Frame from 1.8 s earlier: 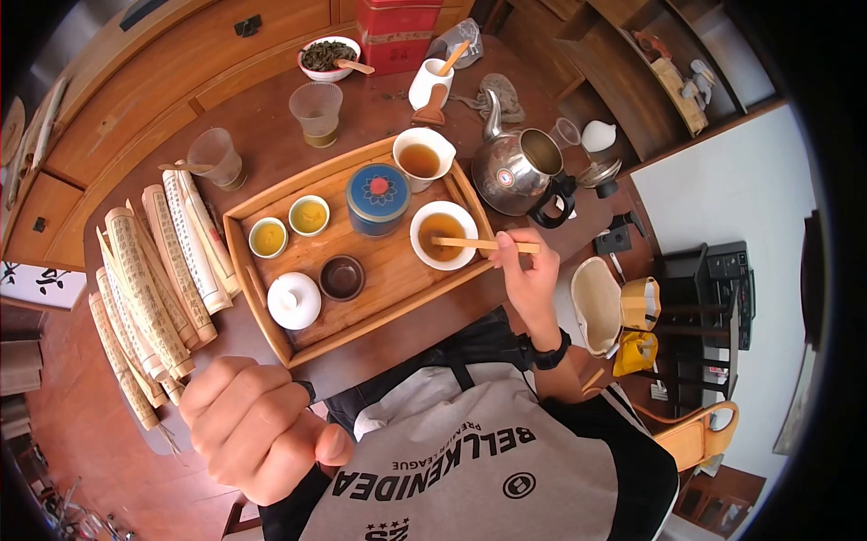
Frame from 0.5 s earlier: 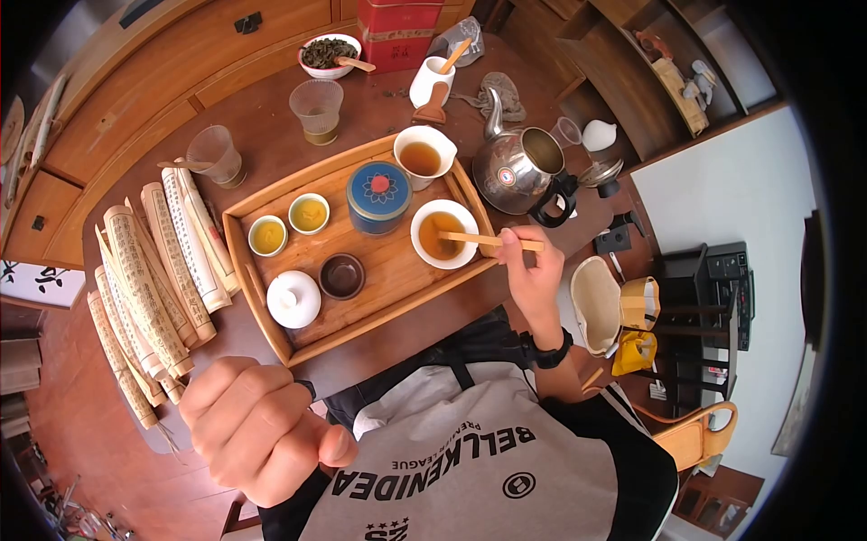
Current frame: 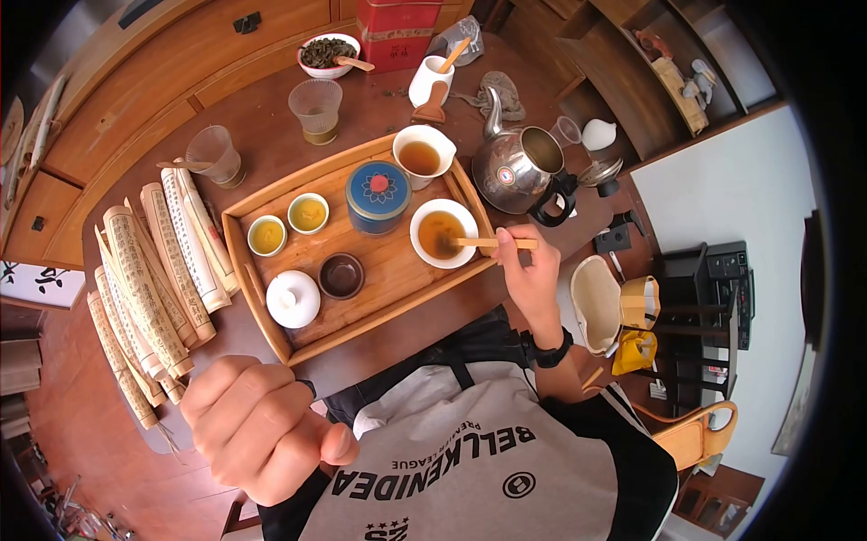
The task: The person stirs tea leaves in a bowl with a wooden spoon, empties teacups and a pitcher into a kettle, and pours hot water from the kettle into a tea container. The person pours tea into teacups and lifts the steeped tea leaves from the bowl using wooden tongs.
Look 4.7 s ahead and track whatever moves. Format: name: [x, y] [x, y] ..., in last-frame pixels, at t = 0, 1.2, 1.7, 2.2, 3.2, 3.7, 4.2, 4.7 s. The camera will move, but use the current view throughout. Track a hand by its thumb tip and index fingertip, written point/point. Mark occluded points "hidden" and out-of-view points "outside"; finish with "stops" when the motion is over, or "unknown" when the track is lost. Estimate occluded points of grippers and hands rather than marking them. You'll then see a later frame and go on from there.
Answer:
long wooden tea spoon: [492, 242] [491, 234] [496, 231] stops
right hand: [499, 234]/[499, 233] [516, 214]/[506, 226] [528, 213]/[515, 222] [537, 211]/[523, 219] [532, 212]/[518, 221] stops

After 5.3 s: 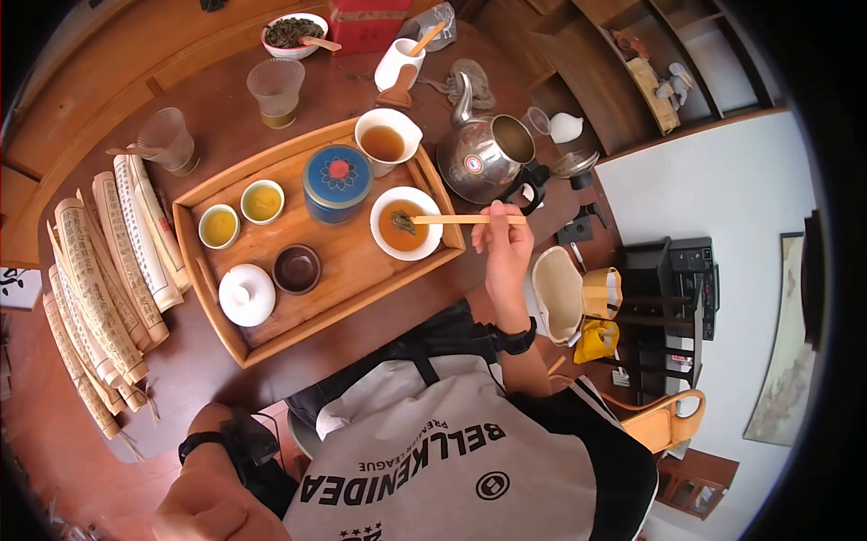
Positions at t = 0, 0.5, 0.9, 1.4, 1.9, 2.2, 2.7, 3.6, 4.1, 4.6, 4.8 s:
right hand: [497, 204]/[483, 213] [496, 203]/[481, 211] [498, 203]/[483, 213] [498, 208]/[487, 215] [495, 212]/[485, 217] [492, 213]/[482, 217] [481, 217]/[477, 217] [484, 213]/[471, 223] [502, 209]/[488, 217] [492, 214]/[482, 218] [480, 219]/[474, 218]

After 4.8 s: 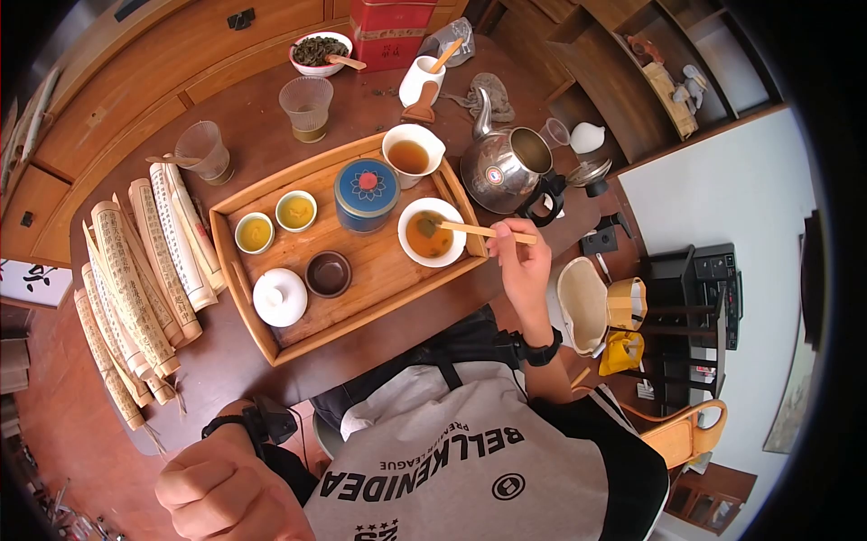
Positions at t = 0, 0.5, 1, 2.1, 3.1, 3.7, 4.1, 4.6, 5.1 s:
long wooden tea spoon: [486, 231] [497, 236] [482, 239] [477, 246] [477, 242] [480, 239] [470, 245] [490, 237] [478, 240]
left hand: outside/[294, 540] outside/[297, 531] outside/[293, 510] outside/[305, 499] outside/[305, 492] unknown
right hand: [500, 227]/[495, 227] [513, 235]/[512, 232] [491, 237]/[491, 232] [485, 240]/[484, 238] [484, 238]/[481, 237] [487, 234]/[485, 232] [485, 241]/[481, 239] [504, 234]/[501, 233] [489, 235]/[487, 232]

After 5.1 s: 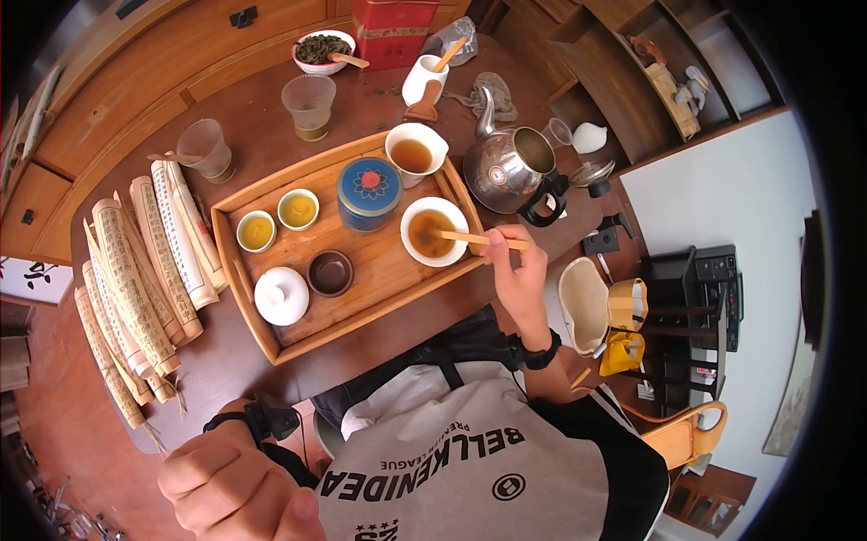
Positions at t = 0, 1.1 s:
left hand: outside/[304, 490] [319, 531]/[288, 491]

